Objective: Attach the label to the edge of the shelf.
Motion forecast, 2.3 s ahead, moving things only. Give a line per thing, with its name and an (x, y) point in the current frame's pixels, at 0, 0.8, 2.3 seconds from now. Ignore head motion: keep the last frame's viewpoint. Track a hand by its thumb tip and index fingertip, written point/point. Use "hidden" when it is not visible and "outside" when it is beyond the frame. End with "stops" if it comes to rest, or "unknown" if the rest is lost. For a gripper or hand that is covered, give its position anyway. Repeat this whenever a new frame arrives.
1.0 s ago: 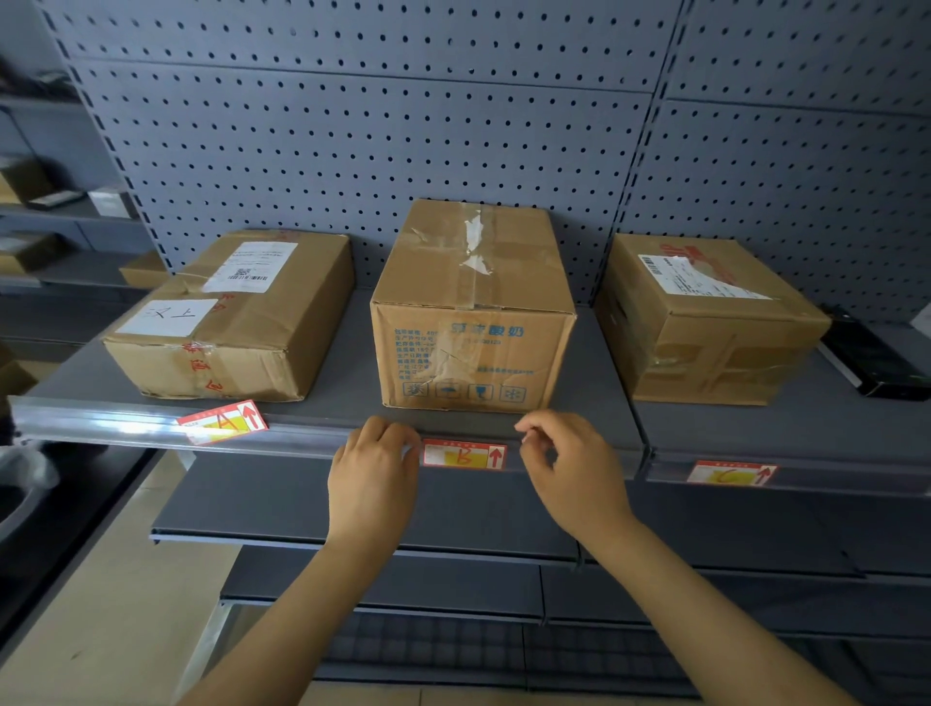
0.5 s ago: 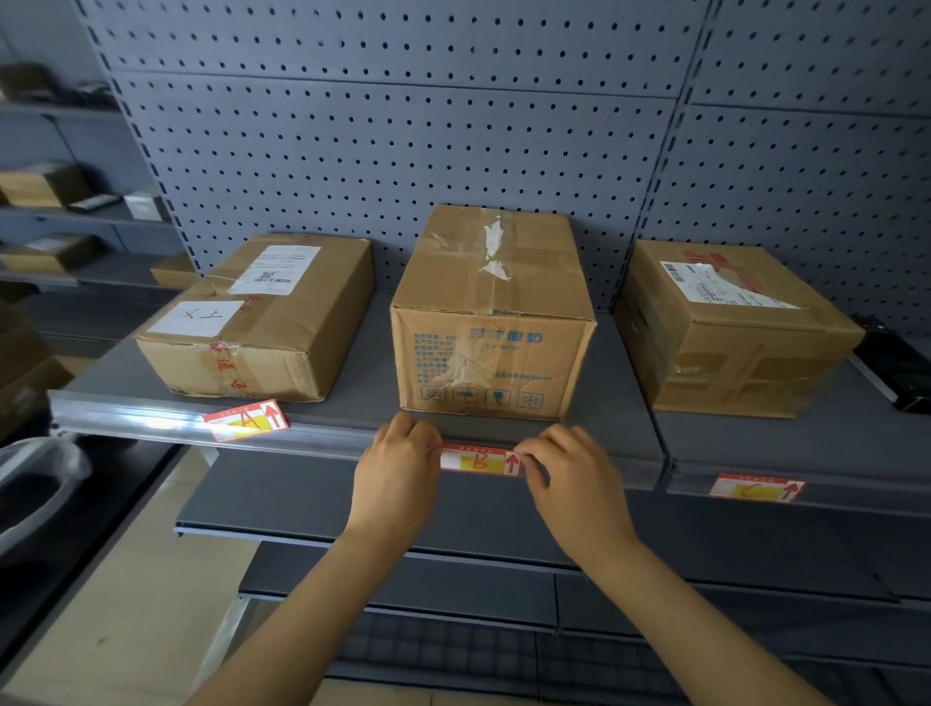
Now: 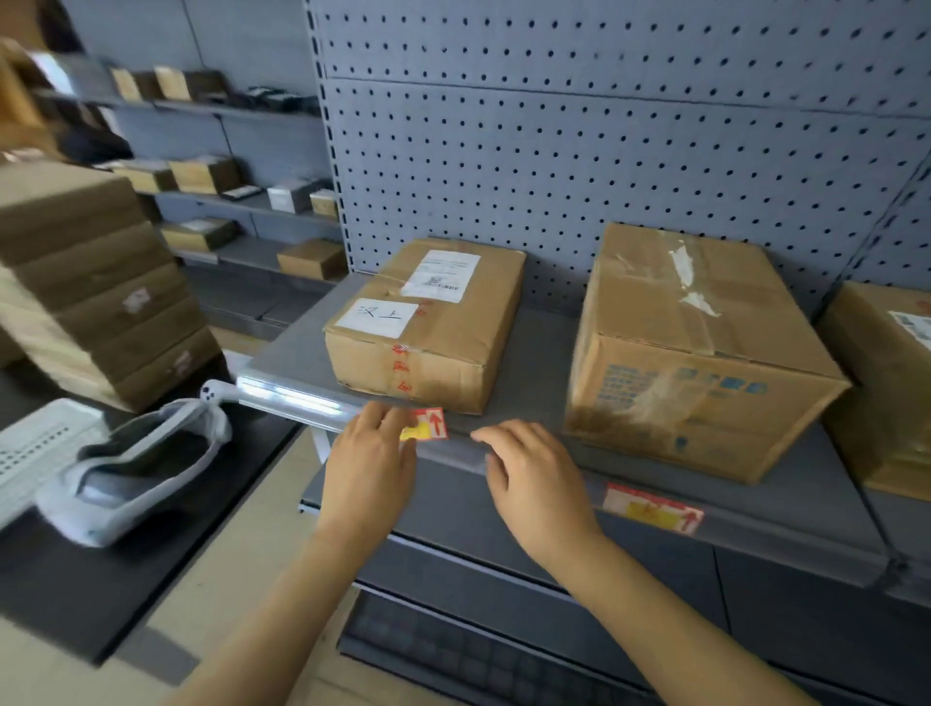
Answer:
red and yellow label marked A: (413, 425) (363, 421) (364, 428)
left hand: (403, 447)/(410, 427) (343, 433)/(344, 423) (336, 437)/(349, 431)
right hand: (497, 456)/(481, 436) (412, 430)/(409, 436) (408, 439)/(401, 435)

